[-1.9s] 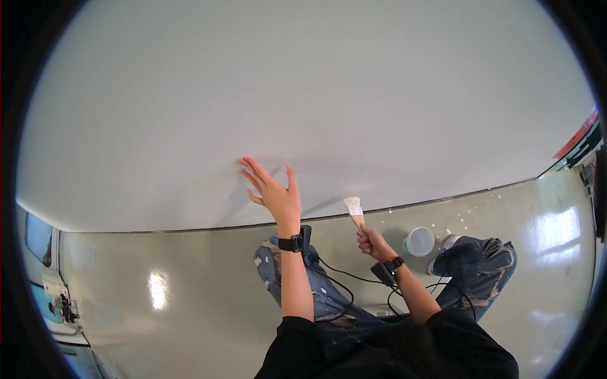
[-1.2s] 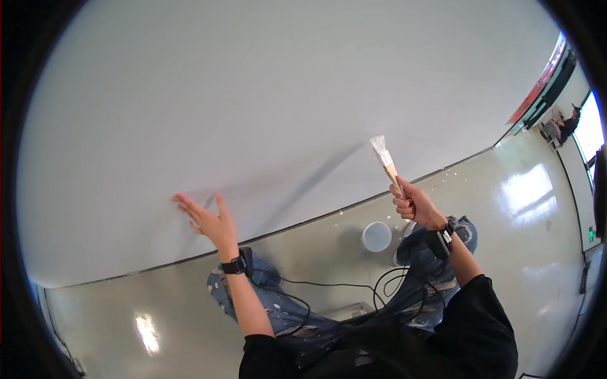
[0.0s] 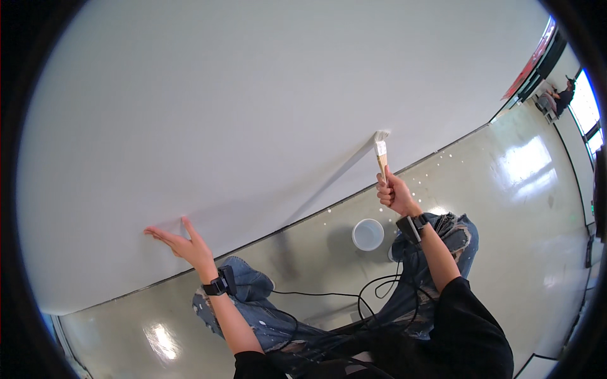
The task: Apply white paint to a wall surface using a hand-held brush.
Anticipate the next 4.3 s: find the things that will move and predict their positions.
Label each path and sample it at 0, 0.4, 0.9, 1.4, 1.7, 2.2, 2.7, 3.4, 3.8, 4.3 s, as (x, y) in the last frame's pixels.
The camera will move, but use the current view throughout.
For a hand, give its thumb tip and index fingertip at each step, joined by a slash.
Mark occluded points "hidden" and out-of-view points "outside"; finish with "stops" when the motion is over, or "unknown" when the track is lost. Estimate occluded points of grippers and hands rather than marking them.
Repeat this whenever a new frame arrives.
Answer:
wooden-handled paintbrush: (382, 159) (368, 177) (364, 185) (374, 150) (374, 153) (346, 203) (354, 191) (356, 163) (350, 175) (367, 153)
right hand: (387, 166)/(387, 185) (374, 183)/(377, 200) (369, 195)/(363, 214) (381, 163)/(360, 177) (379, 165)/(361, 182) (348, 200)/(340, 214) (364, 189)/(348, 204) (362, 174)/(351, 189) (355, 183)/(349, 205) (372, 163)/(366, 186)

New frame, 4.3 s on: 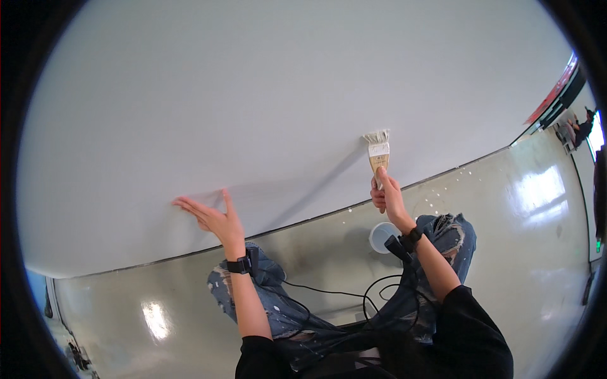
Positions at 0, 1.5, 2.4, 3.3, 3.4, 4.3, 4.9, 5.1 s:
wooden-handled paintbrush: (379, 160) (371, 179) (377, 171) (357, 209) (356, 208) (357, 187) (353, 194) (358, 180)
left hand: (224, 189)/(179, 196) (255, 188)/(194, 191) stops
right hand: (383, 168)/(377, 188) (359, 195)/(363, 197) (371, 195)/(373, 200) (350, 220)/(360, 224) (350, 220)/(361, 223) (355, 193)/(349, 210) (354, 198)/(345, 216) (362, 187)/(349, 208)

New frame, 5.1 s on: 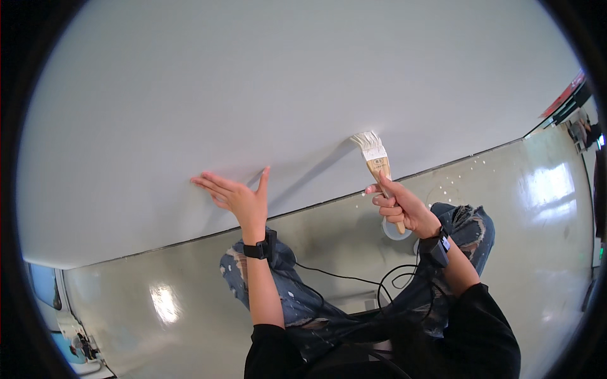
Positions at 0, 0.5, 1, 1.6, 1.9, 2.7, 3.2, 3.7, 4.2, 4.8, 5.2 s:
wooden-handled paintbrush: (377, 165) (380, 163) (374, 164) (354, 188) (383, 169) (411, 138) (391, 161) (364, 189) (415, 136) (384, 172) (370, 179)
right hand: (381, 172)/(368, 194) (384, 170)/(368, 193) (379, 169)/(362, 189) (360, 198)/(358, 198) (386, 187)/(396, 158) (413, 169)/(416, 133) (394, 186)/(394, 154) (370, 207)/(366, 181) (410, 155)/(421, 128) (387, 189)/(388, 168) (374, 202)/(370, 180)

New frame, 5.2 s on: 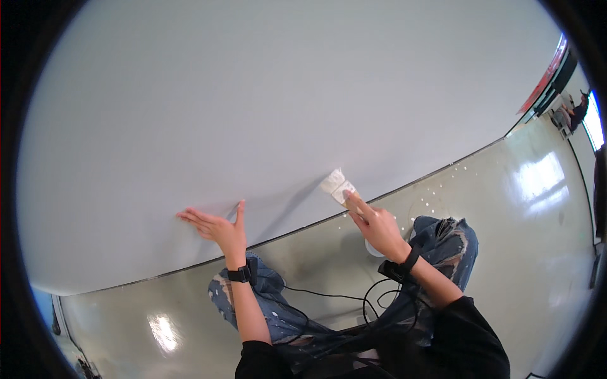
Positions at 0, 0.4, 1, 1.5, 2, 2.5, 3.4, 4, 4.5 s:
wooden-handled paintbrush: (347, 199) (384, 160) (359, 187) (349, 204) (379, 165) (367, 209) (371, 185) (378, 249) (383, 249)
right hand: (353, 221)/(347, 200) (383, 180)/(392, 152) (360, 203)/(364, 180) (355, 217)/(355, 190) (380, 183)/(386, 157) (367, 215)/(367, 196) (377, 201)/(380, 188) (382, 248)/(384, 247) (384, 252)/(384, 253)

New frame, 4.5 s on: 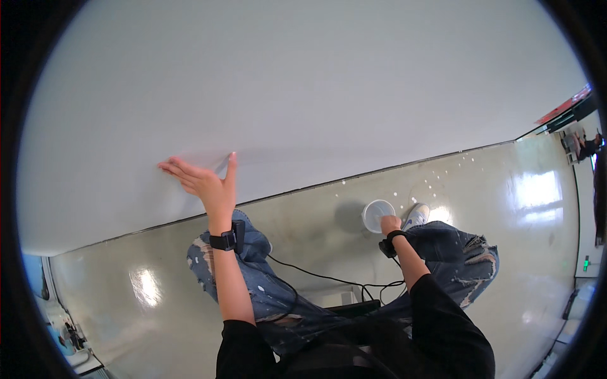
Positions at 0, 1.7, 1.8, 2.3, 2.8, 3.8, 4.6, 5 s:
wooden-handled paintbrush: (381, 219) (374, 220) (366, 218) (369, 218) (367, 211) (379, 212) (335, 198) (325, 211)
white paint tub with blue label: (378, 216) (378, 216) (378, 216) (370, 212) (370, 208) (368, 249) (311, 213) (324, 218)
right hand: (382, 223)/(382, 224) (377, 220)/(377, 221) (374, 219)/(374, 221) (366, 221)/(372, 219) (361, 221)/(364, 215) (377, 205)/(376, 222) (382, 227)/(367, 202) (362, 238)/(348, 211)

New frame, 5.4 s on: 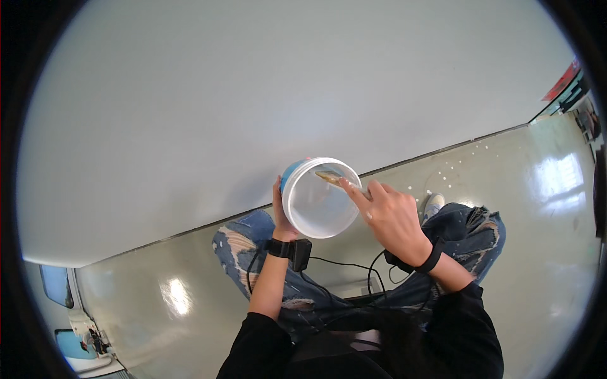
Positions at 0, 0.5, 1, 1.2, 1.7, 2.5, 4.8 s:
wooden-handled paintbrush: (331, 178) (328, 206) (339, 208) (337, 220) (349, 174) (348, 167) (439, 104)
white paint tub with blue label: (319, 196) (318, 197) (319, 199) (317, 199) (303, 184) (303, 178) (326, 190)
left hand: (277, 178)/(308, 170) (279, 181)/(300, 166) (284, 182)/(300, 172) (281, 181)/(297, 172) (265, 178)/(279, 164) (268, 178)/(278, 168) (295, 182)/(313, 183)
right hand: (367, 208)/(343, 184) (353, 208)/(339, 197) (365, 212)/(348, 204) (362, 217)/(351, 210) (373, 183)/(362, 189) (375, 183)/(362, 184) (446, 134)/(451, 117)

